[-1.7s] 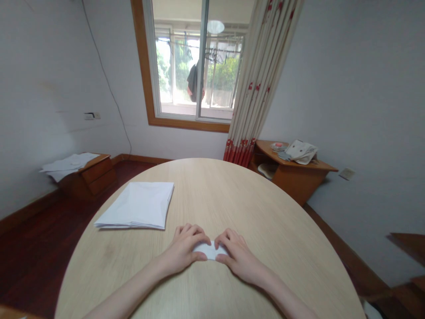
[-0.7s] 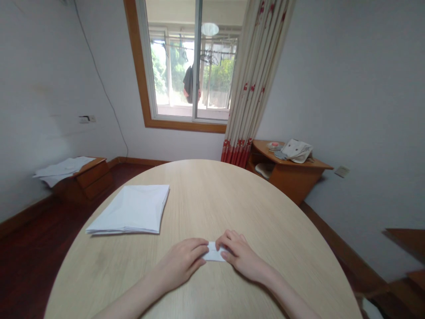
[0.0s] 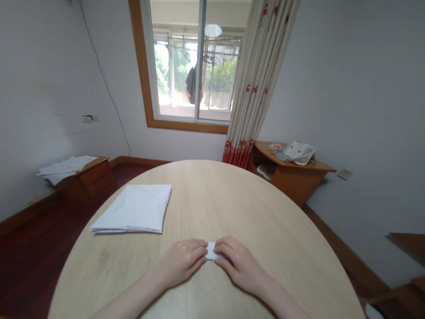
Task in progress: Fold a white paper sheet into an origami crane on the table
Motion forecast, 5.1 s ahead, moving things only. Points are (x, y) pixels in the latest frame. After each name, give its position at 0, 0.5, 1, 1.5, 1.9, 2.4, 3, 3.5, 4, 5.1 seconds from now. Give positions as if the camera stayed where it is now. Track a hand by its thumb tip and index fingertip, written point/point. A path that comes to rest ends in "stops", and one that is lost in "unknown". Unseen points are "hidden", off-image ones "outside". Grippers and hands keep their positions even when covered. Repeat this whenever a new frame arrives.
right hand: (218, 256)/(214, 258) (218, 260)/(211, 261) (216, 261)/(212, 262) (216, 255)/(211, 260) (216, 250)/(213, 257) (218, 248)/(218, 257) (218, 247)/(218, 256) (219, 247)/(216, 252) (220, 252)/(216, 253) (219, 251)/(214, 256)

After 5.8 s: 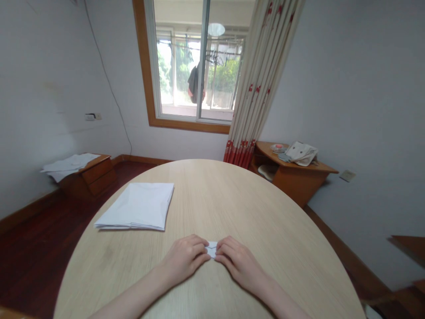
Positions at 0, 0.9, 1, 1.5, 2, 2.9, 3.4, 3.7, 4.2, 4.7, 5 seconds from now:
white paper origami crane: (212, 250) (211, 251) (211, 251) (211, 254) (212, 254) (212, 255) (210, 256) (209, 257) stops
left hand: (208, 254)/(207, 259) (204, 255)/(210, 253) (205, 255)/(210, 253) (204, 255)/(207, 252) (205, 255)/(208, 240) (202, 245)/(209, 238) (200, 243)/(206, 231) (200, 243)/(204, 229) (196, 245)/(206, 246) (203, 259)/(210, 254) (203, 257)/(209, 257)
right hand: (217, 255)/(217, 261) (216, 256)/(216, 261) (217, 257)/(215, 260) (217, 250)/(211, 256) (221, 247)/(215, 248) (216, 260)/(210, 257) (215, 269)/(203, 256) (216, 273)/(203, 256) (220, 263)/(205, 258) (219, 264)/(206, 252) (219, 260)/(210, 258)

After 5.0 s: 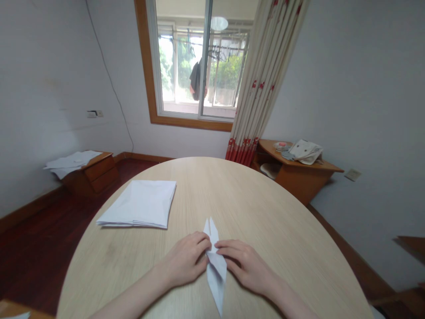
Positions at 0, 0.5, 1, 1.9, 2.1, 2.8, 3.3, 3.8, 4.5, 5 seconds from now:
white paper origami crane: (214, 259) (214, 258) (213, 257) (212, 259) (213, 259) (214, 257) (215, 254) (217, 256) (218, 228) (213, 238)
left hand: (206, 256)/(212, 256) (208, 249)/(213, 245) (206, 248)/(211, 230) (208, 246)/(213, 235) (209, 250)/(212, 236) (208, 252)/(211, 236) (209, 246)/(211, 235) (209, 244)/(213, 237) (203, 241)/(212, 239) (201, 243)/(213, 238)
right hand: (223, 259)/(213, 257) (223, 248)/(218, 247) (222, 247)/(213, 239) (217, 249)/(209, 234) (216, 250)/(211, 235) (217, 247)/(214, 229) (227, 239)/(224, 251) (223, 245)/(224, 252) (232, 244)/(226, 244) (226, 254)/(214, 252)

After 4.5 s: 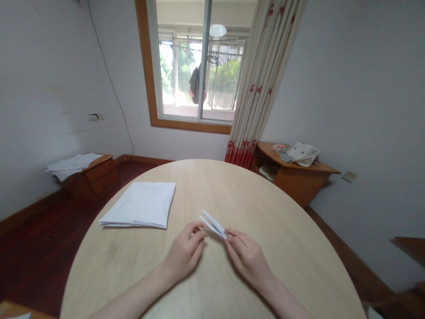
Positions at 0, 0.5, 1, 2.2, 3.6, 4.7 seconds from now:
white paper origami crane: (215, 227) (211, 237) (208, 237) (212, 256) (211, 239) (210, 238)
left hand: (201, 239)/(209, 238) (199, 241)/(211, 237) (202, 241)/(209, 237) (201, 252)/(210, 251) (205, 249)/(208, 222) (209, 251)/(213, 239)
right hand: (229, 242)/(223, 242) (223, 252)/(212, 250) (218, 254)/(208, 252) (224, 260)/(215, 255) (219, 246)/(219, 248) (219, 243)/(214, 241)

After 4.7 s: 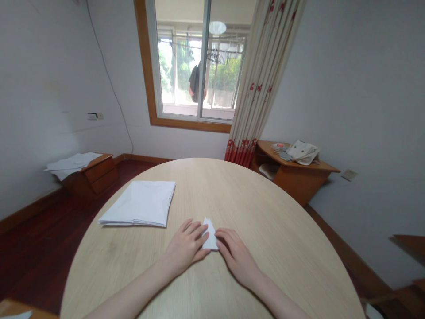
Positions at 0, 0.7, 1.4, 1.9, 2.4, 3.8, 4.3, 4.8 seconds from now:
white paper origami crane: (210, 237) (215, 234) (214, 234) (212, 233) (211, 233) (215, 237) (220, 239) (216, 244)
left hand: (209, 249)/(213, 237) (213, 251)/(214, 226) (217, 249)/(214, 246) (213, 246)/(209, 250) (213, 240)/(210, 255) (211, 247)/(209, 255) (217, 254)/(211, 227) (217, 251)/(212, 245)
right hand: (218, 242)/(214, 240) (217, 241)/(225, 253) (219, 243)/(224, 253) (222, 243)/(218, 235) (225, 244)/(216, 229) (220, 252)/(215, 245) (219, 248)/(220, 243) (218, 246)/(215, 247)

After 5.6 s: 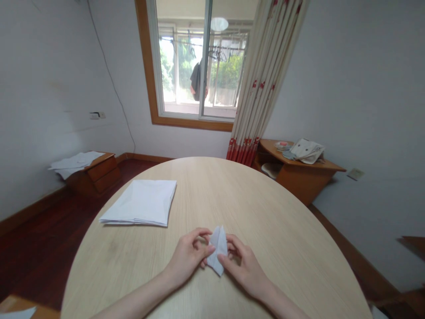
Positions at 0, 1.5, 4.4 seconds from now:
white paper origami crane: (218, 249) (218, 253) (214, 229)
left hand: (216, 246)/(212, 237) (215, 245)/(214, 254) (196, 219)/(191, 226)
right hand: (218, 255)/(214, 244) (223, 246)/(223, 256) (240, 223)/(239, 232)

